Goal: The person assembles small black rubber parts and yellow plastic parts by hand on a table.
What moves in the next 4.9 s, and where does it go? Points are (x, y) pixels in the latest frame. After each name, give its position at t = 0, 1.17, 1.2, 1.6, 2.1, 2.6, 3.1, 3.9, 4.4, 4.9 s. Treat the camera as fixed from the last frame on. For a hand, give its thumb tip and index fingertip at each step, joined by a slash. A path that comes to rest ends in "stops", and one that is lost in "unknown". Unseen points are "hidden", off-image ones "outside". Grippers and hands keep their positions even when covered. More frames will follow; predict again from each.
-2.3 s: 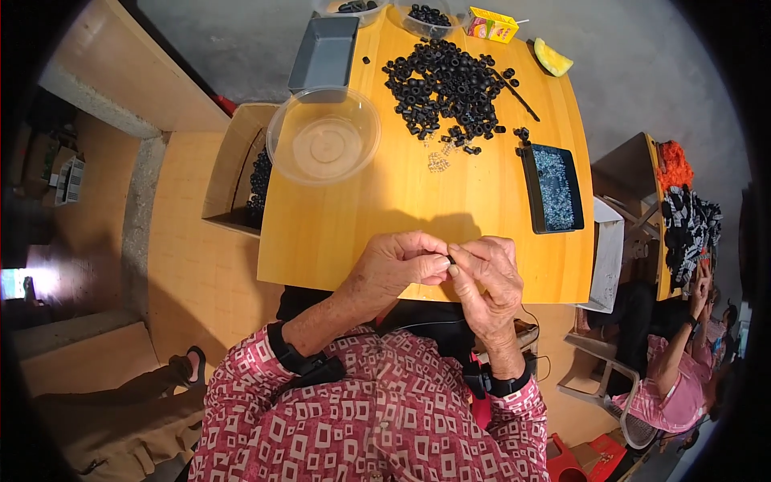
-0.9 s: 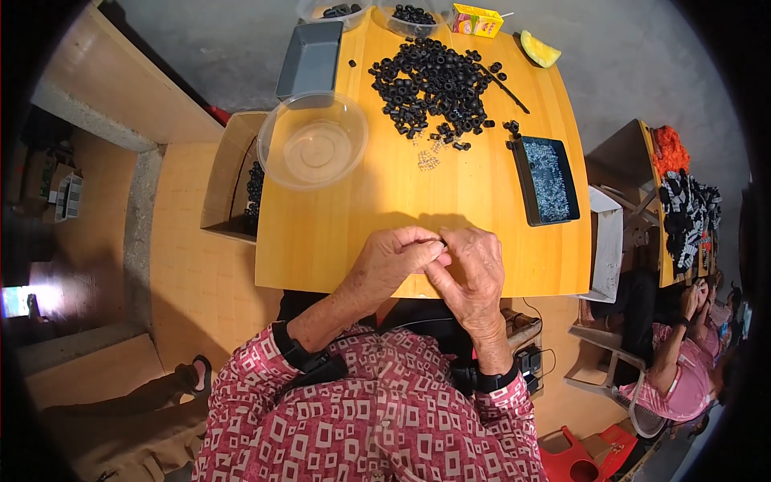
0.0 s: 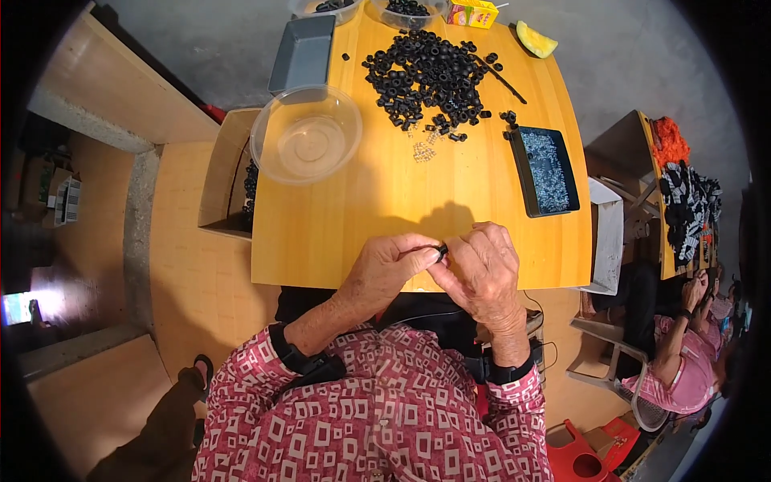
small black plastic part assembly: (442, 251) (452, 260) (453, 260) (454, 261) (451, 265) (457, 256) (458, 254) hidden hidden hidden
left hand: (430, 253)/(439, 251) (441, 265)/(448, 260) (442, 265)/(449, 260) (446, 265)/(454, 262) (444, 267)/(452, 267) (447, 262)/(458, 259) (447, 253)/(456, 255) (420, 223)/(422, 221) (374, 211)/(380, 213) (348, 195)/(358, 197)
right hand: (439, 258)/(452, 241) (454, 271)/(459, 258) (454, 271)/(459, 257) (458, 271)/(461, 253) (455, 277)/(456, 254) (443, 280)/(462, 241) (444, 265)/(462, 238) (417, 230)/(424, 207) (357, 215)/(359, 202) (317, 215)/(329, 185)

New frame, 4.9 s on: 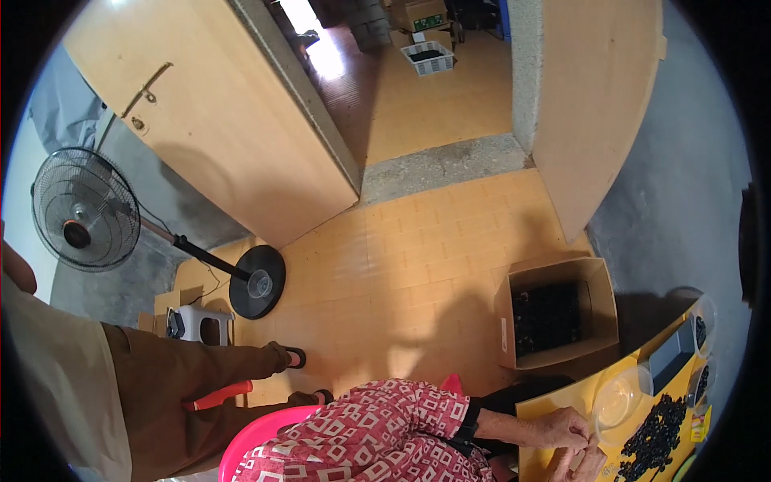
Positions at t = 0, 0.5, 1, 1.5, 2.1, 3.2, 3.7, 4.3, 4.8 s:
left hand: (581, 445)/(577, 447) (578, 455)/(575, 457) outside outside outside outside outside outside outside
right hand: (574, 442)/(592, 439) (569, 458)/(588, 452) outside outside outside outside outside outside outside

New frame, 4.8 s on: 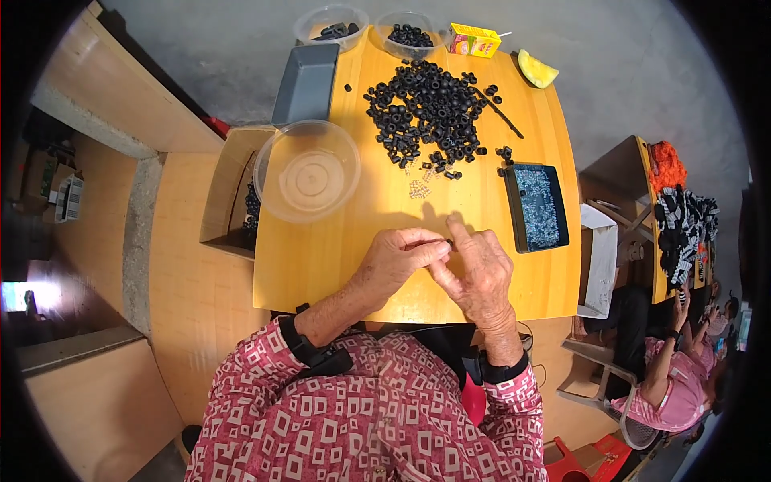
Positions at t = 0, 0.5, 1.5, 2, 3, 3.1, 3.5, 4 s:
small black plastic part assembly: (449, 245) (451, 244) (437, 265) (429, 273) (433, 290) (434, 291) (435, 288) (454, 266)
left hand: (444, 248)/(449, 248) (446, 247)/(449, 249) (433, 230)/(440, 229) (442, 225)/(470, 233) (451, 239)/(478, 252) (452, 239)/(478, 251) (450, 236)/(472, 241) (449, 272)/(453, 264)
right hand: (439, 253)/(454, 229) (441, 258)/(460, 233) (431, 266)/(447, 258) (419, 275)/(432, 260) (421, 288)/(438, 281) (420, 289)/(438, 282) (422, 286)/(442, 276) (445, 276)/(457, 245)

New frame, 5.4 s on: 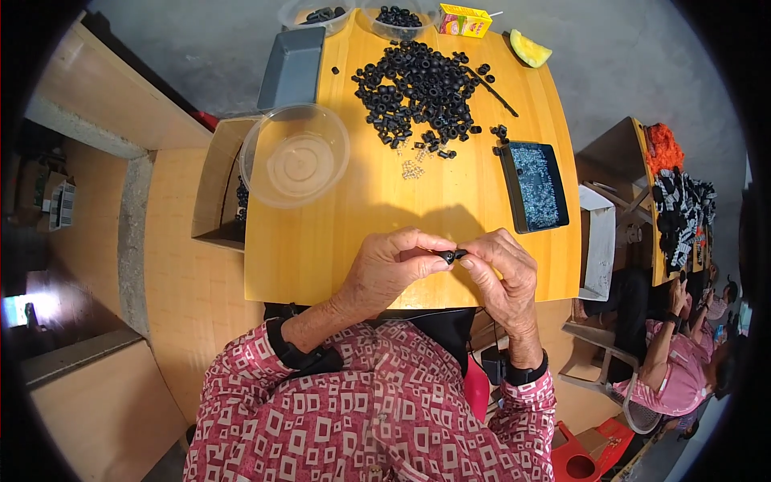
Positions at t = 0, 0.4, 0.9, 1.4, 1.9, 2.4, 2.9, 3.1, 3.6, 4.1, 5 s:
small black plastic part assembly: (451, 255) (448, 254) (442, 251) (439, 246) (438, 250) hidden hidden hidden hidden (438, 246) (440, 248)
left hand: (439, 267)/(448, 249) (438, 265)/(447, 249) (435, 261)/(440, 246) (432, 251)/(435, 243) (432, 248)/(435, 243) (433, 248)/(437, 247) (432, 250)/(430, 218) (433, 250)/(430, 217) (441, 247)/(432, 212) (432, 245)/(423, 207) (436, 211)/(449, 208)
right hand: (461, 259)/(467, 249) (458, 261)/(464, 250) (450, 264)/(455, 242) (439, 265)/(451, 228) (432, 263)/(442, 232) (430, 261)/(443, 228) (429, 259)/(442, 233) (429, 257)/(442, 229) (438, 256)/(449, 235) (432, 254)/(443, 231) (414, 261)/(428, 249)

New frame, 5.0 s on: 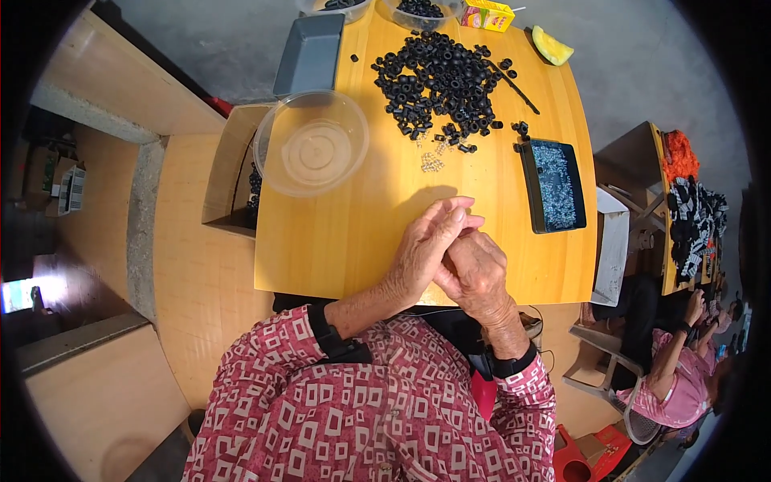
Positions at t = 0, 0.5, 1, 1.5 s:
small black plastic part assembly: (458, 244) (459, 246) (422, 233) hidden
left hand: (457, 207)/(469, 204) (456, 203)/(473, 200) (418, 245)/(421, 216) (194, 170)/(186, 157)
right hand: (430, 256)/(446, 245) (447, 249)/(461, 239) (424, 250)/(434, 218) (445, 233)/(438, 212)

